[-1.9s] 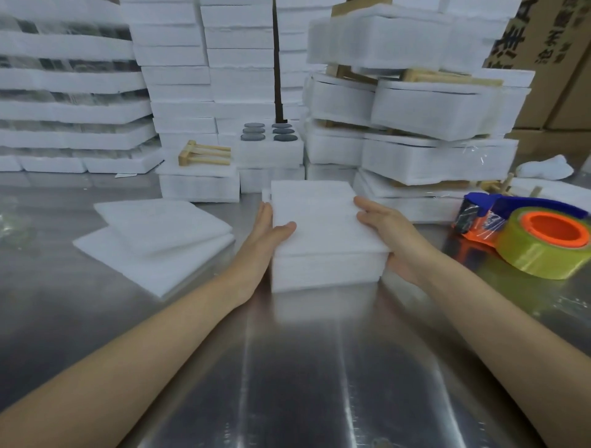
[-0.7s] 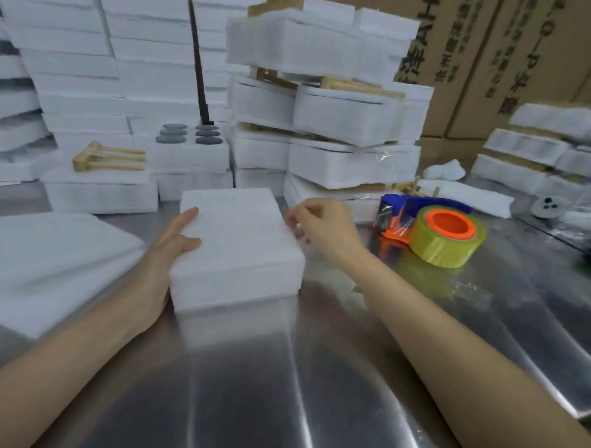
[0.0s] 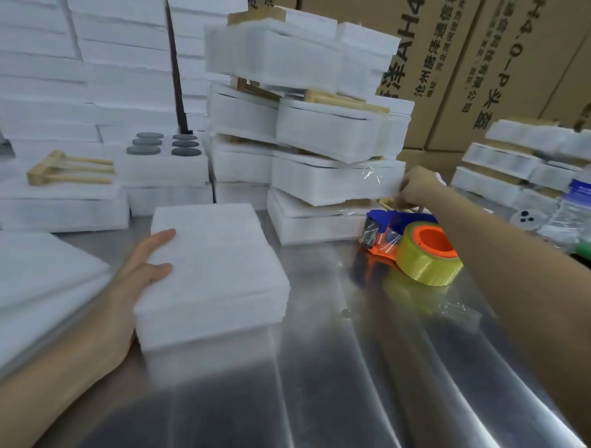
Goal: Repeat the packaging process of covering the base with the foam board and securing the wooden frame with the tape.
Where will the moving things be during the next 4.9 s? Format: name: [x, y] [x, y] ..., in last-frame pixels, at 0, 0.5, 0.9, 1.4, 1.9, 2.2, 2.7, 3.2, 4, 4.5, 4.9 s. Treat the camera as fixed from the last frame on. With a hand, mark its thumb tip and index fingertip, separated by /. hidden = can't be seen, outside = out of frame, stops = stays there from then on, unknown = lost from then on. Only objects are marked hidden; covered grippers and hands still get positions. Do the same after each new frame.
white foam base: [214, 321] [219, 313] [220, 313] [217, 314] [220, 317] [220, 317] [219, 319] [222, 317] [228, 321] stops
white foam board: [211, 255] [189, 268] [172, 270] [166, 274] [166, 278] [167, 278] [163, 283] [175, 277] stops
wooden frame with three pegs: hidden [425, 65] [196, 258] [177, 261] [183, 258] [171, 264] [174, 263] [181, 255] [176, 260] stops
blue and orange tape dispenser: [414, 245] [414, 245] [414, 245] [414, 245] [414, 245] [414, 245] [414, 245] [414, 245] [414, 245] [371, 236] [335, 229]
left hand: [165, 267]/[181, 232] [174, 265]/[180, 227] [177, 263]/[183, 226] [183, 263]/[170, 227] [167, 252]/[173, 244] [178, 252]/[172, 227] [177, 260]/[172, 232] [176, 261]/[166, 225] unknown
right hand: [401, 199]/[405, 197] [485, 89]/[493, 75] [246, 231]/[238, 224] [219, 299]/[209, 255] [232, 272]/[218, 267] [223, 275]/[214, 268] [215, 275]/[212, 269] [222, 261]/[207, 257] unknown

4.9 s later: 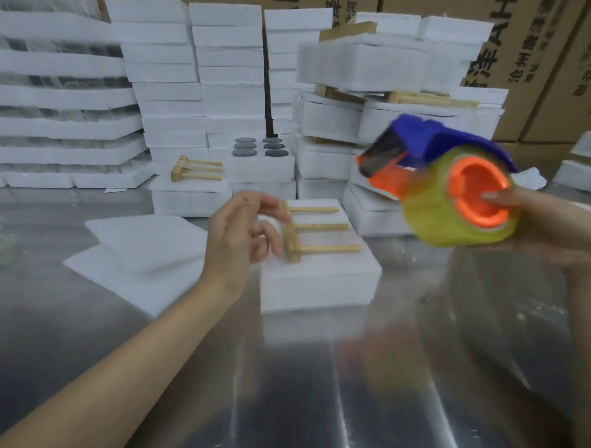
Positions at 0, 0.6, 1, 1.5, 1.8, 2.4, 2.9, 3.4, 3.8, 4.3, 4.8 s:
blue and orange tape dispenser: [408, 223] [368, 208] [411, 181] [395, 187] [406, 196] [392, 200] [390, 218] [386, 228] [388, 230] [390, 226] [469, 227]

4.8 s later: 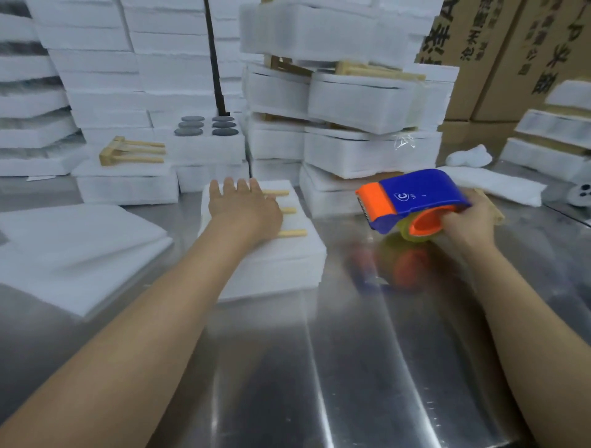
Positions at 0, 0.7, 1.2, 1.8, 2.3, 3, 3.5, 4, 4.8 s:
white foam base: [277, 277] [277, 277] [277, 277] [277, 277] [277, 277] [277, 277] [264, 277] [250, 286] [253, 284]
white foam board: [282, 231] [282, 231] [282, 231] [282, 231] [282, 231] [282, 231] [254, 219] [242, 215] [240, 219]
wooden frame with three pegs: [284, 212] [284, 212] [284, 212] [284, 212] [284, 212] [284, 212] [258, 207] [247, 202] [249, 205]
blue and orange tape dispenser: [414, 203] [410, 202] [409, 193] [450, 228] stops
left hand: [265, 194]/[247, 174] [342, 199]/[337, 207] [349, 196]/[352, 202] [335, 206]/[344, 209] [350, 179]/[344, 205] [262, 147]/[278, 124] [221, 206]/[240, 219] [206, 210]/[207, 186] [211, 211]/[212, 186]
right hand: [441, 210]/[439, 189] [442, 211]/[440, 202] [452, 202]/[452, 177] [468, 179]/[481, 176] [346, 220]/[352, 207] [324, 237]/[325, 230] [329, 234]/[334, 203] [349, 226]/[340, 197] [316, 206]/[308, 211]

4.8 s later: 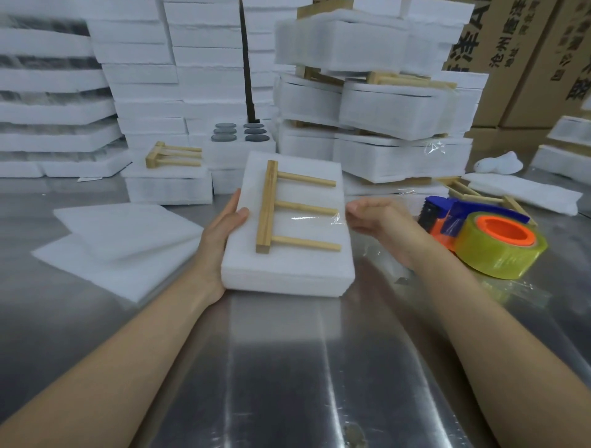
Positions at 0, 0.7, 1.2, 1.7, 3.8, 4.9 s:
white foam base: [287, 281] [276, 271] [277, 252] [294, 274] [151, 153] [160, 147]
white foam board: [291, 216] [279, 202] [268, 185] [288, 204] [153, 126] [163, 123]
wooden frame with three pegs: [287, 206] [269, 193] [257, 179] [290, 198] [161, 117] [167, 115]
left hand: [250, 211]/[249, 188] [235, 210]/[252, 207] [223, 200]/[245, 197] [249, 207]/[233, 182] [95, 85]/[119, 114] [241, 160]/[247, 144]
right hand: [346, 209]/[338, 214] [330, 220]/[321, 210] [338, 211]/[331, 199] [328, 184]/[305, 197] [290, 236]/[277, 247] [292, 245]/[279, 243]

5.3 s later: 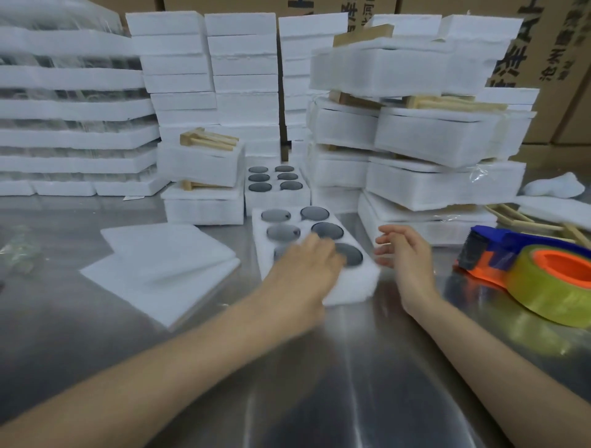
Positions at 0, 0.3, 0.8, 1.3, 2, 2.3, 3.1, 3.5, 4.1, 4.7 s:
foam base with six glass cups: [309, 249] [314, 260] [308, 265] [308, 265] [308, 265] [308, 265] [314, 300] stops
white foam board: [166, 249] [166, 249] [166, 249] [145, 253] [161, 202] [313, 239] [310, 246] stops
left hand: [313, 277]/[341, 254] [263, 214]/[269, 221] [187, 213]/[177, 223] [203, 260]/[199, 246] [125, 185]/[116, 174] [304, 267]/[326, 250] [271, 264]/[278, 244] [277, 259]/[279, 240] [272, 252]/[282, 239] [287, 260]/[290, 248]
right hand: [393, 239]/[380, 230] [359, 239]/[350, 229] [340, 254]/[350, 283] [342, 254]/[328, 249] [342, 256]/[327, 248] [374, 215]/[339, 245] [356, 245]/[345, 229] [350, 254]/[338, 244] [348, 253]/[339, 246] [347, 259]/[337, 239]

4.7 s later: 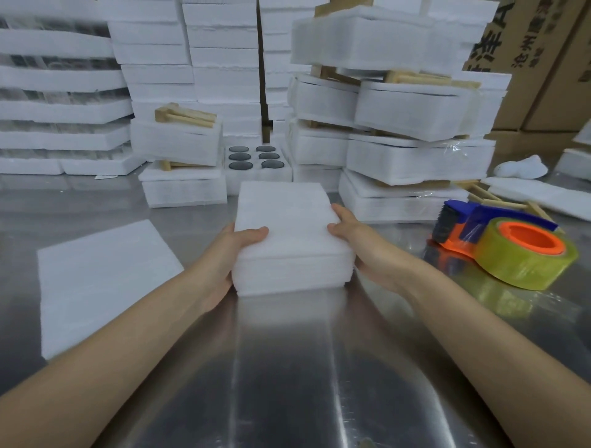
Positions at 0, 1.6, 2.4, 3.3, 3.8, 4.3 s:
foam base with six glass cups: [293, 273] [314, 290] stops
white foam board: [289, 219] [312, 230] [311, 235] [308, 233] stops
wooden frame with three pegs: hidden [540, 63] [316, 215] [304, 218] stops
left hand: [268, 230]/[271, 221] [290, 244]/[285, 219] [286, 236]/[269, 206] [284, 214]/[261, 204] [304, 274]/[271, 206] [279, 237]/[283, 213]
right hand: [327, 230]/[318, 212] [503, 126]/[492, 127] [342, 225]/[351, 229] [298, 244]/[293, 223] [327, 276]/[309, 233] [319, 238]/[311, 232]

